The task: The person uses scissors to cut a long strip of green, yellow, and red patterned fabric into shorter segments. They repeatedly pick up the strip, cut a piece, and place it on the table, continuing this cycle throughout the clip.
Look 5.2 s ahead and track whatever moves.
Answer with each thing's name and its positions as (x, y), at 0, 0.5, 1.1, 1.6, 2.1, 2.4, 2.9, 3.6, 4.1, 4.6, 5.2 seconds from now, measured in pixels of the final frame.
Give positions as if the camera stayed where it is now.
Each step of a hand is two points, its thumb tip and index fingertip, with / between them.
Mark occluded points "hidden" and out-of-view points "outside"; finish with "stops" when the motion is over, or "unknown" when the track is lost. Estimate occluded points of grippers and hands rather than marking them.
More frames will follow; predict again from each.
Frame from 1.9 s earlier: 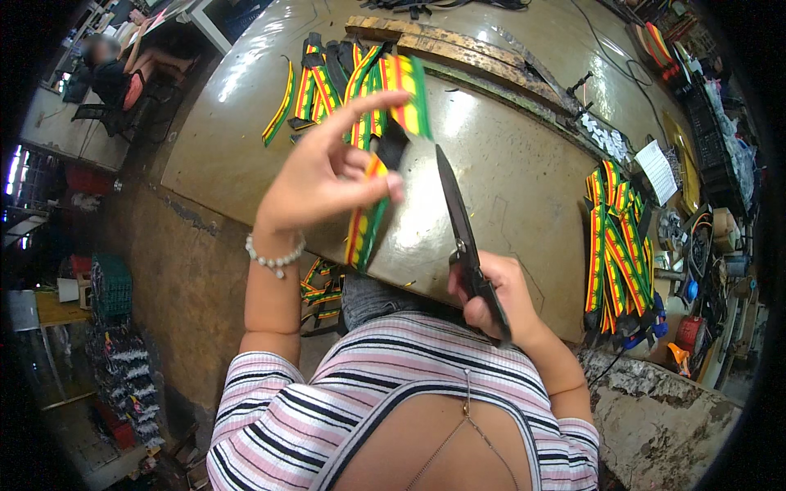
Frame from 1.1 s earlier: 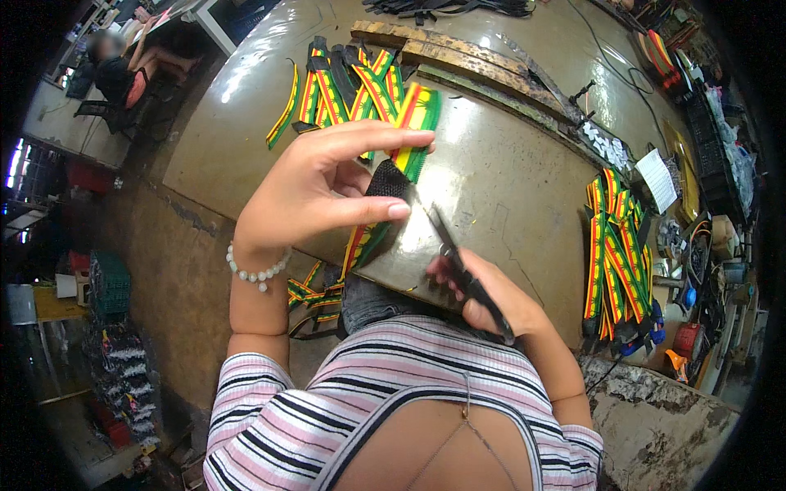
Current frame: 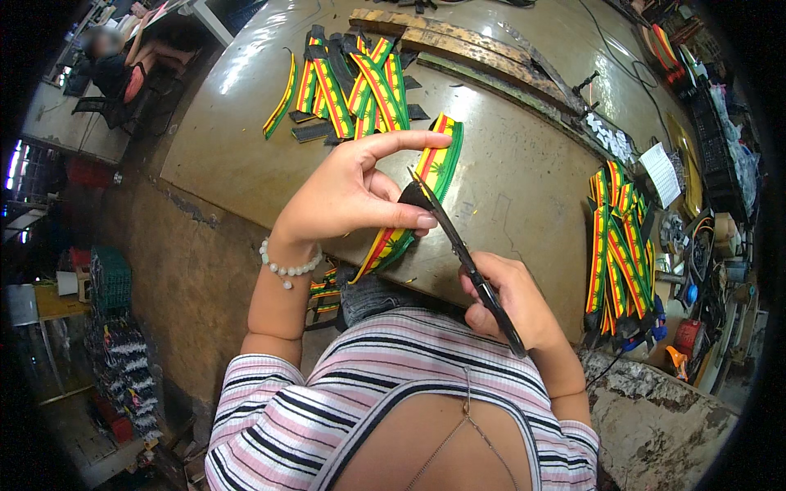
black scissors: (464, 258) (466, 258) (531, 166) (411, 239) (404, 235) (414, 243) (450, 237) (464, 204) (561, 154) (450, 232) (466, 241)
long patterned fabric strip: (395, 238) (393, 236) (438, 193) (336, 203) (342, 226) (340, 231) (358, 239) (340, 200) (376, 210) (375, 227) (381, 236)
cut patterned fabric piece: (440, 153) (443, 123) (373, 53) stops
cut patterned fabric piece: hidden hidden hidden (375, 91) (363, 122) (358, 115) (405, 138) (339, 84) stops
cut patterned fabric piece: hidden hidden hidden hidden hidden hidden hidden hidden (476, 111) (436, 118) (446, 135)
left hand: (425, 227)/(437, 142) (425, 222)/(438, 134) (433, 220)/(436, 189) (350, 206)/(367, 125) (353, 216)/(369, 123) (352, 217)/(364, 114) (373, 244)/(408, 140) (374, 145)/(329, 65) (388, 190)/(400, 182) (399, 194)/(421, 130) (416, 209)/(439, 132)
right hand: (448, 315)/(471, 288) (448, 287)/(471, 298) (454, 193)/(476, 188) (399, 293)/(409, 251) (388, 286)/(427, 250) (401, 307)/(427, 260) (465, 284)/(444, 267) (422, 243)/(432, 238) (541, 170)/(495, 159) (434, 284)/(437, 250) (448, 281)/(463, 286)

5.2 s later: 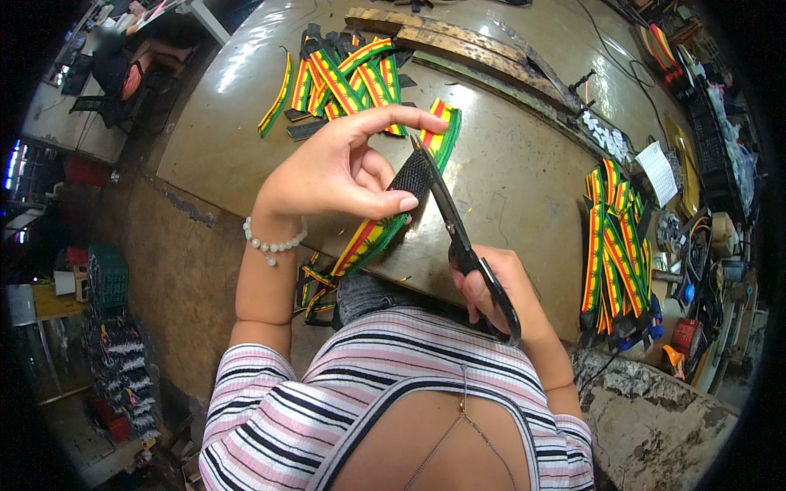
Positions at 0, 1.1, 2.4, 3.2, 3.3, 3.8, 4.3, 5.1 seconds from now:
black scissors: (461, 239) (474, 180) (445, 220) (456, 222) (456, 228) (448, 224) (458, 242) (461, 238)
long patterned fabric strip: (375, 233) (399, 229) (374, 227) (388, 231) (385, 236) (401, 233) stops
cut patterned fabric piece: (440, 133) (346, 62) stops
cut patterned fabric piece: hidden hidden (435, 117) (440, 121) (442, 127) (433, 109) (424, 96) (427, 101)
left hand: (409, 207)/(433, 130) (442, 168)/(430, 161) (398, 198)/(412, 131) (402, 204)/(412, 136) (400, 209)/(415, 142) (422, 196)/(427, 120) (413, 194)/(410, 117) (417, 193)/(411, 117)
right hand: (442, 279)/(458, 284) (404, 234)/(419, 190) (417, 278)/(467, 239) (435, 269)/(479, 237) (437, 275)/(477, 244) (428, 264)/(463, 240) (438, 283)/(469, 261) (445, 279)/(481, 264)

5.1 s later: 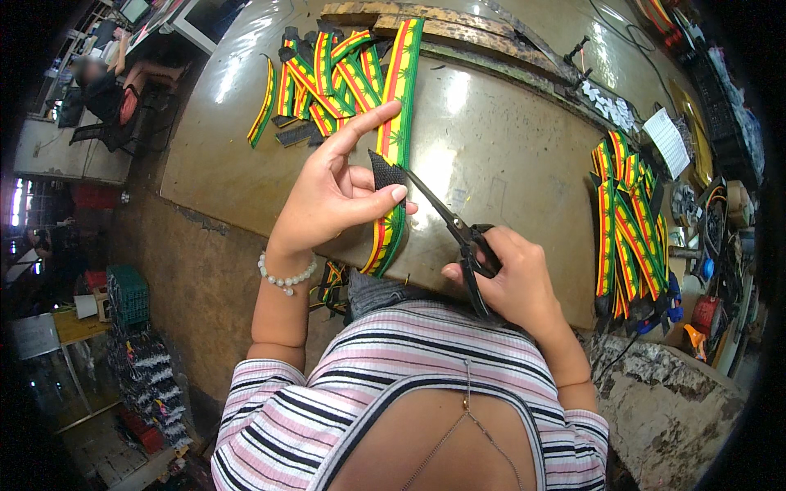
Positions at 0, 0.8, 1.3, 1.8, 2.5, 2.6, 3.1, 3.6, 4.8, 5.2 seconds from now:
black scissors: (459, 230) (459, 230) (460, 232) (467, 247) (462, 250) (461, 245) (474, 200) (508, 182) (438, 244) (435, 197)
long patterned fabric strip: (388, 233) (388, 238) (387, 241) (379, 259) (384, 258) (385, 255) (372, 221) (337, 210) (342, 239) (325, 307)
cut patterned fabric piece: (399, 92) (401, 96) (405, 102) (434, 123) (445, 130) (445, 121) (344, 71) hidden hidden hidden
cut patterned fabric piece: hidden hidden hidden hidden hidden hidden hidden (331, 69) (397, 107) (306, 83)
left hand: (402, 189)/(389, 110) (402, 196)/(391, 112) (403, 203)/(396, 115) (406, 234)/(414, 130) (417, 231)/(431, 141) (419, 227)/(431, 135) (411, 158)/(374, 64) (356, 172)/(366, 141) (377, 201)/(383, 120) (414, 205)/(401, 110)
right hand: (445, 274)/(483, 255) (446, 275)/(480, 252) (449, 272)/(486, 255) (457, 296)/(478, 259) (446, 276)/(469, 286) (446, 273)/(468, 288) (413, 261)/(435, 234) (482, 221)/(451, 193) (422, 278)/(446, 280) (387, 255)/(400, 228)

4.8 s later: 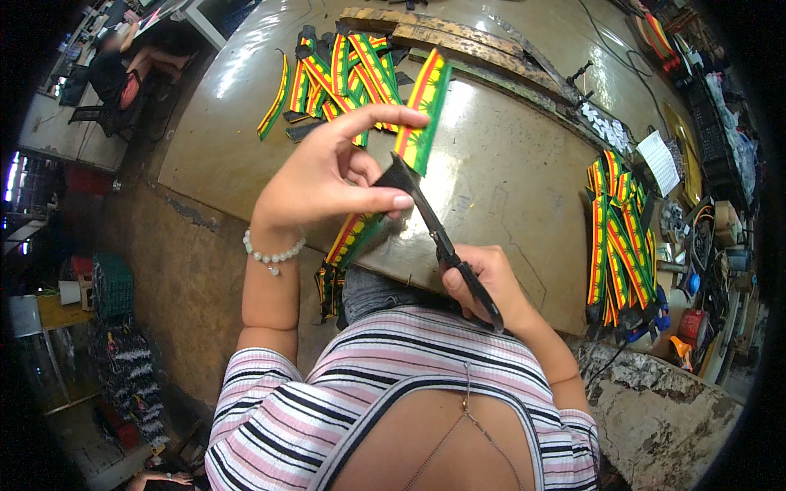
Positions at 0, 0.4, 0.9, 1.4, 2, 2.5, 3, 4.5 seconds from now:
black scissors: (445, 245) (443, 201) (489, 215) (432, 243) (439, 233) (439, 234) (452, 243) (472, 234)
long patterned fabric strip: (355, 233) (336, 298) (368, 209) (366, 248) (367, 246) (369, 257) (368, 255) (393, 230)
cut patterned fabric piece: (422, 110) (330, 81) stops
cut patterned fabric piece: hidden hidden (424, 87) (423, 106) (412, 111) (435, 129) (416, 141) (310, 69)
left hand: (393, 198)/(404, 123) (428, 205)/(425, 114) (378, 203)/(391, 169) (378, 223)/(400, 150) (385, 216)/(398, 144) (392, 239)/(411, 156) (387, 232)/(403, 149) (427, 199)/(441, 115)
right hand: (429, 276)/(450, 281) (395, 253)/(407, 229) (452, 241)/(447, 225) (412, 302)/(453, 246) (423, 276)/(467, 252) (418, 293)/(459, 249) (431, 280)/(468, 263) (450, 288)/(462, 254)

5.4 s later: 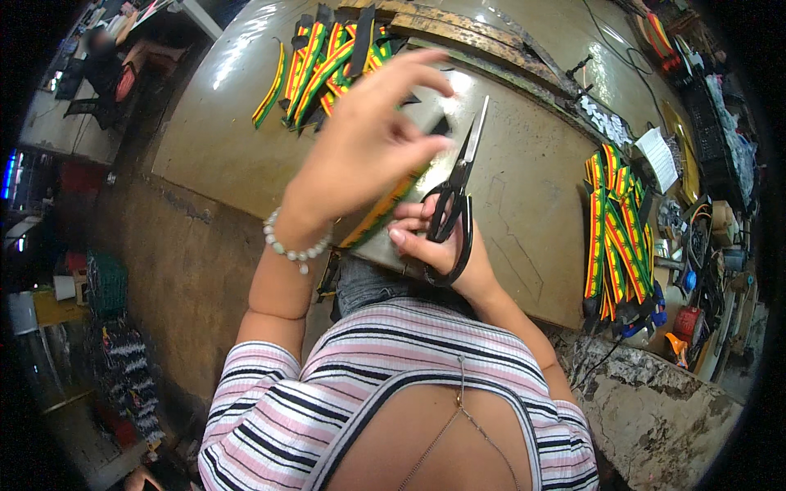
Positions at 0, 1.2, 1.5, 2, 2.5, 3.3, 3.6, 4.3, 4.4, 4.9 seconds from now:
black scissors: (453, 190) (446, 218) (461, 211) (461, 215) (473, 219) (490, 232) (482, 241) (470, 189) (470, 194) (560, 176)
long patterned fabric strip: (383, 209) (389, 212) (391, 211) (409, 217) (407, 223) (383, 222) (385, 226) (396, 225) (452, 174) (439, 218)
cut patterned fabric piece: hidden (444, 99) (455, 111) (468, 125) (460, 115) (463, 132) (465, 133) (353, 48) stops
left hand: (433, 141)/(426, 89) (409, 167)/(418, 101) (415, 173)/(431, 111) (434, 178)/(458, 127) (442, 183)/(467, 125) (426, 199)/(468, 135) (424, 203)/(461, 143) (423, 168)/(423, 106) (459, 183)/(458, 134) (430, 222)/(457, 211)
right hand: (403, 232)/(427, 211) (437, 263)/(429, 231) (531, 240)/(429, 263) (472, 260)/(441, 252) (521, 250)/(449, 263) (568, 247)/(468, 292) (489, 264)/(484, 288) (414, 244)/(430, 215) (411, 236)/(423, 199) (522, 184)/(510, 174)

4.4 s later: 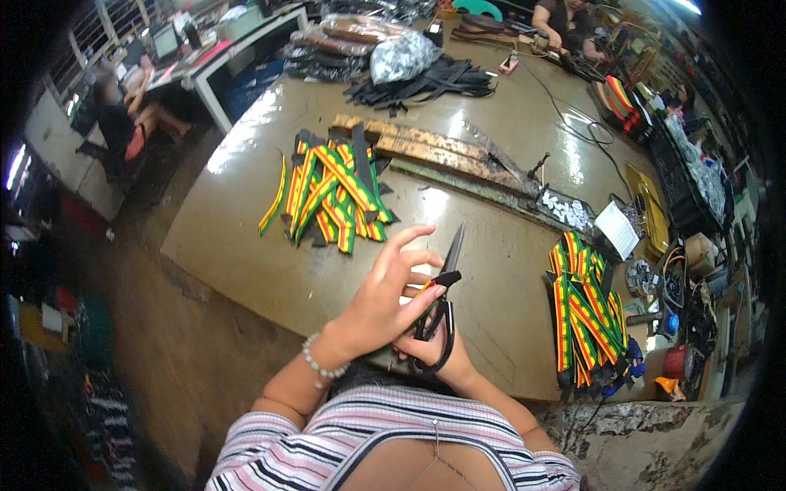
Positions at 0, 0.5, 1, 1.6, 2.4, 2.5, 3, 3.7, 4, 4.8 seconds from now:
black scissors: (442, 301) (520, 274) (483, 295) (481, 297) (482, 306) (481, 307) (476, 313) (454, 315) (450, 290) (548, 277)
long patterned fabric strip: (424, 288) (416, 323) (384, 287) (406, 306) (409, 311) (407, 312) (398, 315) (372, 303) (369, 317) (457, 312)
cut patterned fabric piece: hidden (469, 260) (446, 166) (480, 205) (479, 220) (479, 221) (478, 229) (426, 188) (358, 179) (358, 179)
left hand: (430, 294)/(428, 256) (409, 326)/(431, 316) (414, 255)/(430, 210) (458, 263)/(476, 206) (465, 268)/(481, 217) (465, 270)/(482, 216) (455, 283)/(480, 227) (400, 261)/(407, 202) (399, 259)/(386, 200) (329, 312)/(320, 260)
right hand: (394, 338)/(403, 306) (486, 287)/(477, 279) (441, 347)/(456, 291) (483, 352)/(460, 296) (482, 335)/(472, 330) (482, 327)/(470, 333) (479, 332)/(469, 348) (446, 339)/(441, 349) (398, 324)/(418, 310) (485, 291)/(504, 288)

